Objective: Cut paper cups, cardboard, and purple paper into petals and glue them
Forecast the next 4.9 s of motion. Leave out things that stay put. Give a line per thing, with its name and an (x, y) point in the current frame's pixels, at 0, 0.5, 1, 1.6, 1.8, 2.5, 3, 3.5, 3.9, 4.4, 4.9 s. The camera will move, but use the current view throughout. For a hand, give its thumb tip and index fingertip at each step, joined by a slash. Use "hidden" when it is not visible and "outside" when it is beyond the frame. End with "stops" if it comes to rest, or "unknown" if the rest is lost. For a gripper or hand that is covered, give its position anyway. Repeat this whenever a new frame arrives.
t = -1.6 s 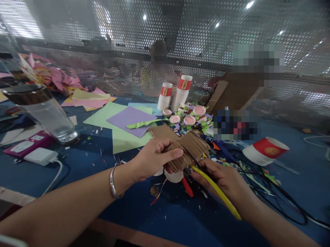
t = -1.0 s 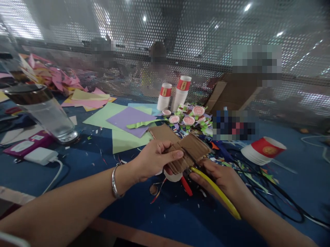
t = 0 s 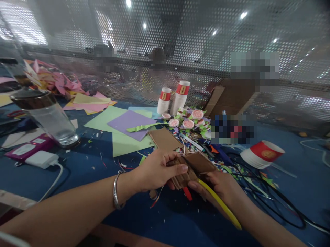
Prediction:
yellow and red handled scissors: (207, 189) (211, 191) (211, 191) (211, 191) (212, 191) (218, 179) (219, 179) (209, 179) (209, 184) (208, 185) (209, 187)
brown corrugated cardboard piece: (186, 170) (185, 170) (184, 172) (183, 175) (182, 175) (174, 149) (170, 142) (174, 147) (177, 150) (178, 150) (181, 155)
left hand: (196, 168)/(187, 171) (197, 168)/(189, 173) (194, 167)/(191, 172) (195, 171)/(191, 176) (196, 170)/(192, 178) (182, 153)/(179, 148) (180, 146)/(177, 141) (184, 149)/(181, 144) (189, 155)/(185, 152) (188, 154)/(183, 152) (193, 159)/(186, 160)
right hand: (188, 180)/(189, 184) (185, 180)/(200, 196) (185, 181)/(202, 199) (183, 183)/(203, 202) (184, 180)/(213, 211) (202, 166)/(196, 156) (222, 192)/(197, 163) (194, 184)/(191, 164) (190, 189)/(189, 166) (190, 187)/(189, 168) (190, 182)/(192, 177)

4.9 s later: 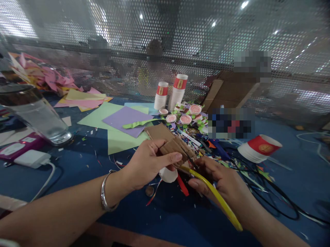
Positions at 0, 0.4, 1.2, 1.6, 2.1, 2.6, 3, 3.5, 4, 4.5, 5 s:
yellow and red handled scissors: (205, 183) (206, 182) (208, 188) (209, 189) (211, 193) (211, 196) (213, 196) (214, 199) (216, 193) (225, 173) (222, 182)
brown corrugated cardboard piece: (176, 152) (178, 152) (183, 163) (184, 164) (187, 171) (186, 176) (185, 177) (184, 181) (181, 177) (175, 155) (183, 164)
left hand: (189, 155)/(182, 156) (183, 149)/(180, 154) (191, 163)/(190, 166) (193, 166)/(189, 168) (196, 175)/(193, 176) (197, 180)/(196, 185) (205, 186)/(194, 185) (209, 194)/(196, 186) (200, 183)/(188, 179) (178, 154)/(178, 150) (183, 168)/(192, 169)
right hand: (186, 178)/(188, 173) (187, 178)/(197, 179) (187, 181)/(188, 171) (189, 181)/(191, 173) (190, 184)/(197, 183) (189, 186)/(188, 176) (189, 185)/(191, 184) (188, 184)/(182, 174) (190, 178)/(196, 183) (204, 158)/(205, 154) (200, 165)/(213, 182)

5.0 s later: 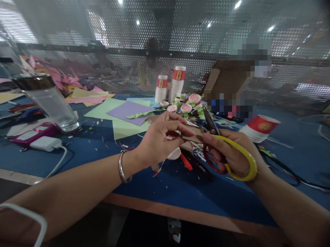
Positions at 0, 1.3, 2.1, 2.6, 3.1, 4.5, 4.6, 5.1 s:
yellow and red handled scissors: (222, 145) (223, 140) (213, 152) (213, 153) (212, 154) (214, 158) stops
brown corrugated cardboard piece: (185, 134) (180, 120) (187, 128) (186, 131) (187, 133) (188, 141) (188, 140) (190, 143)
left hand: (185, 138)/(193, 136) (181, 123)/(171, 122) (191, 132)/(177, 130) (190, 134)/(177, 132) (190, 138)/(176, 135) (192, 145)/(178, 141) (193, 145)/(178, 140) (193, 148)/(179, 141)
right hand: (201, 133)/(214, 150) (215, 140)/(204, 134) (192, 148)/(191, 140) (192, 146)/(194, 145) (192, 146)/(191, 143) (192, 151)/(190, 153) (192, 149)/(193, 154) (192, 149)/(199, 159)

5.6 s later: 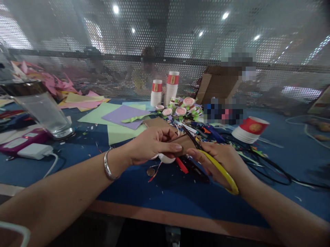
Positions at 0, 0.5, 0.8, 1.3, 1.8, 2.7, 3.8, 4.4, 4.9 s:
yellow and red handled scissors: (208, 158) (209, 150) (209, 152) (203, 154) (201, 157) (205, 161) (205, 164) stops
brown corrugated cardboard piece: (183, 144) (175, 128) (173, 126) (173, 121) (182, 133) (183, 136) (186, 144) (184, 146) (183, 146)
left hand: (187, 149)/(177, 146) (176, 133)/(172, 130) (176, 129)/(169, 127) (175, 124)/(167, 125) (184, 134)/(177, 137) (187, 139)/(180, 143) (196, 147)/(180, 150) stops
right hand: (186, 149)/(198, 164) (192, 149)/(193, 152) (191, 155)/(189, 147) (184, 153)/(185, 149) (182, 160)/(180, 153) (185, 155)/(193, 165) (182, 158)/(196, 169) (182, 155)/(203, 170) (181, 155)/(202, 169)

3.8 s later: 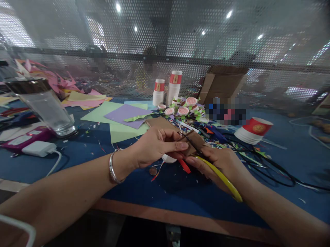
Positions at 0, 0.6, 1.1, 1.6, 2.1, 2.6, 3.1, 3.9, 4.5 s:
yellow and red handled scissors: (208, 165) (208, 164) (207, 163) (207, 161) (208, 159) (210, 153) (213, 154) (204, 162) (206, 162)
brown corrugated cardboard piece: (190, 144) (188, 146) (187, 145) (185, 145) (184, 142) (180, 136) (177, 135) (184, 144) (185, 142)
left hand: (201, 147)/(184, 150) (200, 148)/(184, 151) (199, 147)/(184, 150) (199, 145)/(182, 148) (194, 143)/(186, 145) (189, 136)/(182, 141) (186, 134)/(182, 141) (191, 146)/(189, 152) (190, 144)/(186, 152)
right hand: (186, 157)/(199, 169) (185, 155)/(206, 170) (185, 155)/(205, 169) (183, 153)/(204, 171) (184, 151)/(202, 170) (187, 146)/(198, 158) (193, 153)/(191, 148) (184, 159)/(184, 149) (186, 155)/(189, 158)

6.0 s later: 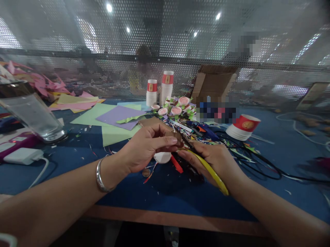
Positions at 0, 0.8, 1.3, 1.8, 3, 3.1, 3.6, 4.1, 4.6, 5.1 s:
yellow and red handled scissors: (199, 159) (195, 153) (196, 160) (199, 163) (200, 159) (199, 159) (198, 160) (198, 156) (198, 160) (197, 162)
brown corrugated cardboard piece: (175, 141) (171, 135) (176, 144) (178, 149) (172, 137) (173, 138) (174, 144) (172, 141) (173, 141) (176, 146)
left hand: (180, 140)/(169, 139) (178, 134)/(171, 140) (183, 144)/(179, 150) (185, 149)/(181, 153) (179, 139)/(173, 144) (179, 140)/(175, 146) (185, 150)/(183, 152) (182, 141)/(173, 141) (181, 141)/(174, 140) (183, 146)/(176, 146)
right hand: (179, 151)/(182, 158) (179, 166)/(176, 151) (179, 170)/(176, 156) (178, 159)/(179, 160) (186, 170)/(179, 155) (184, 169)/(181, 157) (179, 159)/(183, 161) (178, 154)/(183, 157) (184, 172)/(184, 161) (179, 167)/(172, 149)

